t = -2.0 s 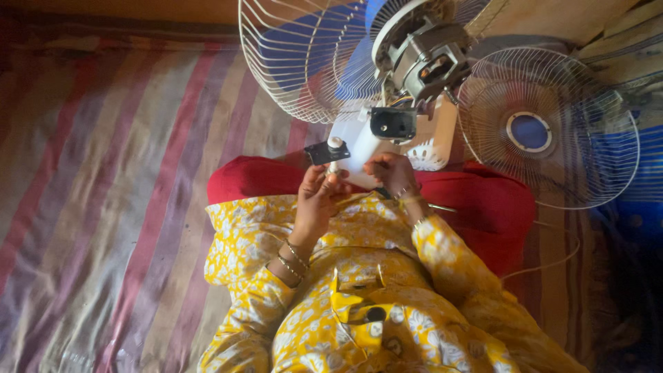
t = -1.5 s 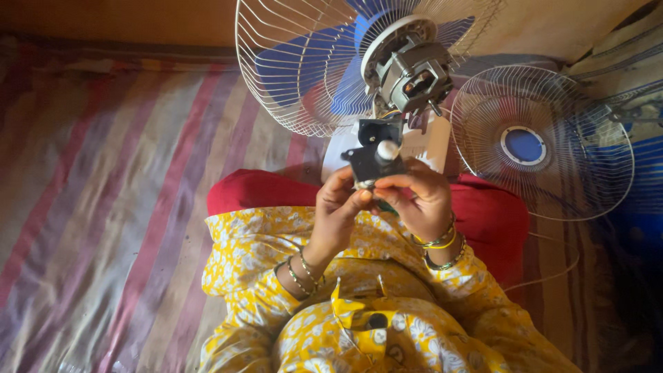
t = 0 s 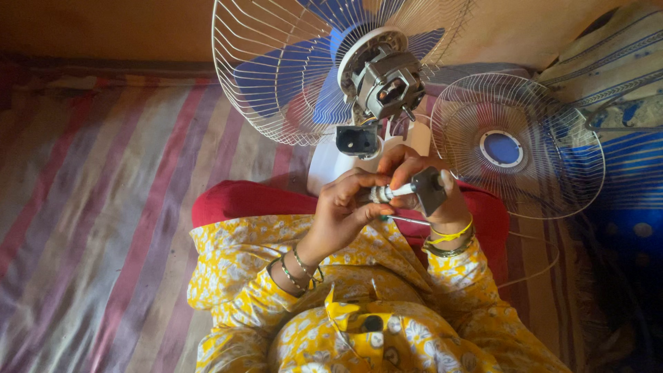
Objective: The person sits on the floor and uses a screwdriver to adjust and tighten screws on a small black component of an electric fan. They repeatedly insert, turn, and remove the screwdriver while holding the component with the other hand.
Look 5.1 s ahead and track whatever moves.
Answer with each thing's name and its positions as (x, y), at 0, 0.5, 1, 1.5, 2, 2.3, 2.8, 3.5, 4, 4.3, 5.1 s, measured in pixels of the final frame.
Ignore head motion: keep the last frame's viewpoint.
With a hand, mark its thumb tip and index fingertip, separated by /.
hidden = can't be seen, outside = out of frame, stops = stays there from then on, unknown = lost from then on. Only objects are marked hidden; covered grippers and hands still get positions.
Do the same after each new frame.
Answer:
black cover plate with white gear shaft and knob: (412, 190) (412, 191) (419, 180) (396, 178) (373, 180) (374, 184) (338, 176) (322, 171) (346, 180) (369, 193) (385, 224)
left hand: (391, 211)/(388, 184) (388, 210)/(384, 182) (383, 206)/(377, 181) (367, 196)/(369, 174) (358, 193)/(366, 190) (356, 193)/(363, 188) (334, 190)/(342, 186) (324, 190)/(339, 184) (339, 195)/(344, 185) (353, 202)/(351, 186) (367, 217)/(359, 197)
right hand: (392, 207)/(396, 190) (392, 205)/(393, 187) (405, 199)/(407, 179) (376, 188)/(379, 175) (365, 201)/(370, 180) (361, 207)/(362, 187) (339, 209)/(346, 204) (338, 210)/(344, 206) (374, 202)/(368, 181) (368, 203)/(363, 185) (386, 205)/(385, 196)

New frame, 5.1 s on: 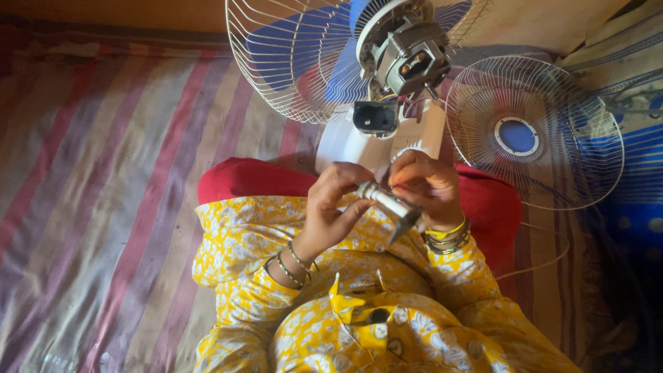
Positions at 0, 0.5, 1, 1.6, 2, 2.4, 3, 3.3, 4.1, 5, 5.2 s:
black cover plate with white gear shaft and knob: (394, 208) (397, 220) (396, 217) (411, 221) (412, 222) (412, 222) (409, 220) (402, 210) (393, 199) (397, 179) (403, 183)
left hand: (374, 201)/(368, 180) (374, 203)/(371, 180) (373, 204)/(368, 179) (381, 213)/(374, 182) (383, 214)/(374, 184) (383, 214)/(373, 185) (375, 208)/(369, 183) (368, 197)/(364, 171) (362, 186)/(361, 162) (359, 186)/(362, 160) (362, 197)/(361, 171)
right hand: (395, 190)/(395, 180) (389, 202)/(397, 195) (413, 242)/(389, 196) (383, 215)/(397, 204) (387, 219)/(402, 206) (386, 220)/(401, 207) (380, 216)/(395, 205) (369, 201)/(389, 190) (364, 196)/(381, 185) (375, 180)/(393, 170) (381, 188)/(398, 174)

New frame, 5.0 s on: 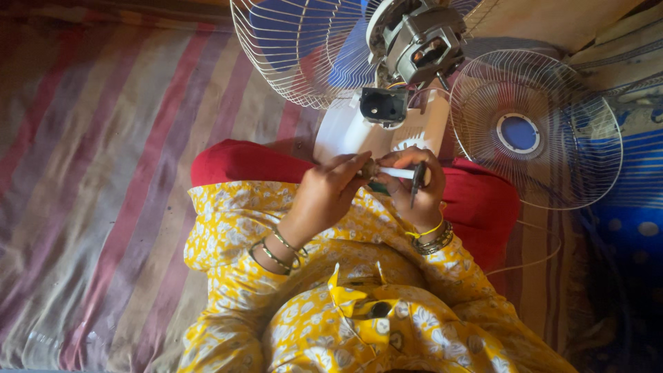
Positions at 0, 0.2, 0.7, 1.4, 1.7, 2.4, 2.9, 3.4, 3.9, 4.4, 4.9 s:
black cover plate with white gear shaft and knob: (404, 175) (410, 180) (423, 197) (409, 160) (408, 160) (408, 156) (411, 160) (405, 160) (409, 152) (417, 156) (418, 170)
left hand: (364, 179)/(369, 153) (367, 191)/(368, 164) (379, 215)/(381, 179) (374, 193)/(380, 175) (375, 190)/(381, 171) (376, 187)/(386, 179) (370, 186)/(387, 187) (372, 182)/(388, 189) (369, 177)/(398, 194) (386, 192)/(392, 167) (392, 210)/(382, 179)
right hand: (381, 174)/(400, 165) (386, 182)/(405, 169) (392, 202)/(410, 188) (405, 170)/(405, 162) (400, 170)/(409, 165) (403, 169)/(404, 160) (405, 175)/(396, 170) (405, 168)/(392, 169) (425, 144)/(404, 150) (420, 161)/(411, 156) (394, 191)/(394, 186)

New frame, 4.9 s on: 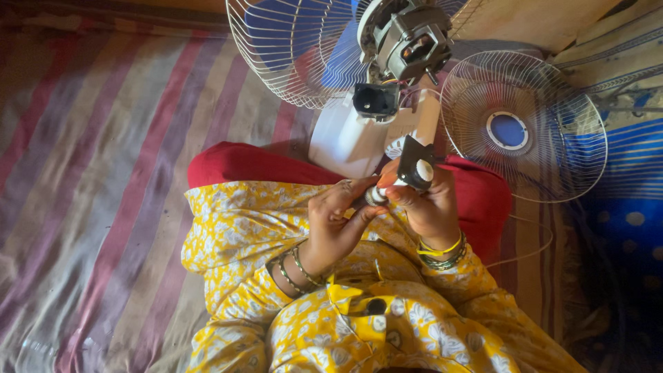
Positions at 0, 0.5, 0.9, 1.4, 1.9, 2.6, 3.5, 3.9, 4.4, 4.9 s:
black cover plate with white gear shaft and knob: (410, 170) (444, 134) (458, 71) (383, 105) (377, 103) (368, 97) (373, 102) (372, 111) (371, 100) (356, 107)
black gearbox housing: (375, 99) (375, 99) (375, 99) (378, 134) (379, 134) (376, 126) (378, 132) (378, 133) (377, 127) (384, 120)
left hand: (386, 210)/(375, 180) (368, 187)/(363, 135) (345, 144)/(349, 127) (359, 151)/(359, 130) (372, 157)/(361, 119) (399, 141)/(366, 101) (389, 143)/(372, 108) (388, 139)/(370, 105) (390, 138)/(374, 103) (389, 143)/(362, 93)
right hand: (387, 191)/(387, 186) (447, 132)/(440, 128) (443, 84)/(452, 73) (381, 121)/(389, 113) (384, 120)/(385, 104) (376, 111)/(376, 95) (380, 116)/(381, 92) (380, 117)/(388, 98) (378, 113)/(382, 80) (392, 119)/(408, 67)

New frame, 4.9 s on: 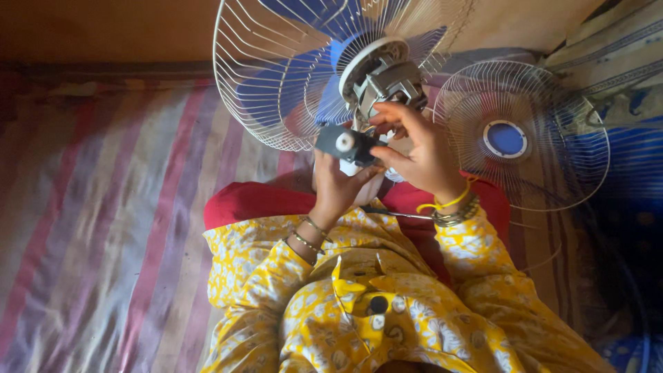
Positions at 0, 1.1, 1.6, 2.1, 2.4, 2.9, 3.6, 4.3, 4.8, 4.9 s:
black cover plate with white gear shaft and knob: (343, 143) (359, 142) (376, 129) (397, 147) (378, 145) (354, 134) (363, 136) (363, 151) (373, 155) (374, 151)
black gearbox housing: (363, 153) (355, 157) (359, 147) (375, 161) (375, 160) (374, 157) (376, 159) (377, 165) stops
left hand: (379, 170)/(348, 130) (375, 167)/(346, 131) (380, 160)/(355, 121) (391, 171)/(361, 122) (391, 175)/(358, 127) (348, 149)/(323, 111) (342, 137)/(352, 129) (343, 141)/(352, 126) (361, 179)/(355, 132) (358, 170)/(351, 134)
right hand: (375, 150)/(379, 106) (382, 186)/(377, 154) (363, 149)/(384, 114) (372, 164)/(369, 138) (376, 142)/(395, 139) (361, 189)/(359, 134) (364, 178)/(378, 143) (358, 185)/(380, 140) (364, 183)/(396, 130) (368, 180)/(402, 128)

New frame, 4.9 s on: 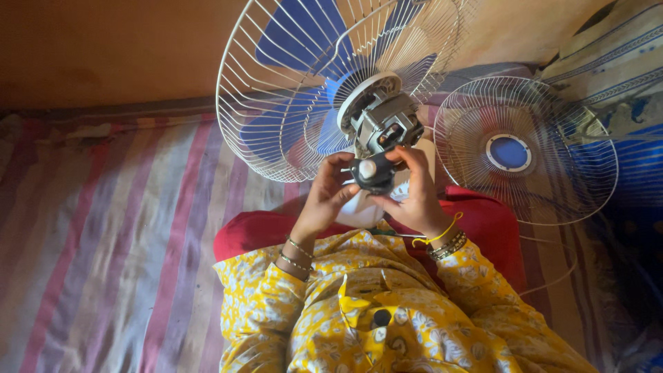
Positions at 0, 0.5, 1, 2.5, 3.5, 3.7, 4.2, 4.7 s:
left hand: (360, 187)/(352, 154) (357, 180)/(359, 152) (359, 182)/(361, 156) (314, 185)/(311, 185) (327, 195)/(324, 191) (321, 206)/(316, 205) (355, 195)/(347, 182) (361, 206)/(356, 184)
right hand: (371, 196)/(398, 146) (371, 192)/(392, 164) (368, 194)/(382, 168) (336, 239)/(336, 232) (391, 228)/(392, 210) (424, 193)/(431, 178) (371, 209)/(375, 190) (374, 209)/(368, 197)

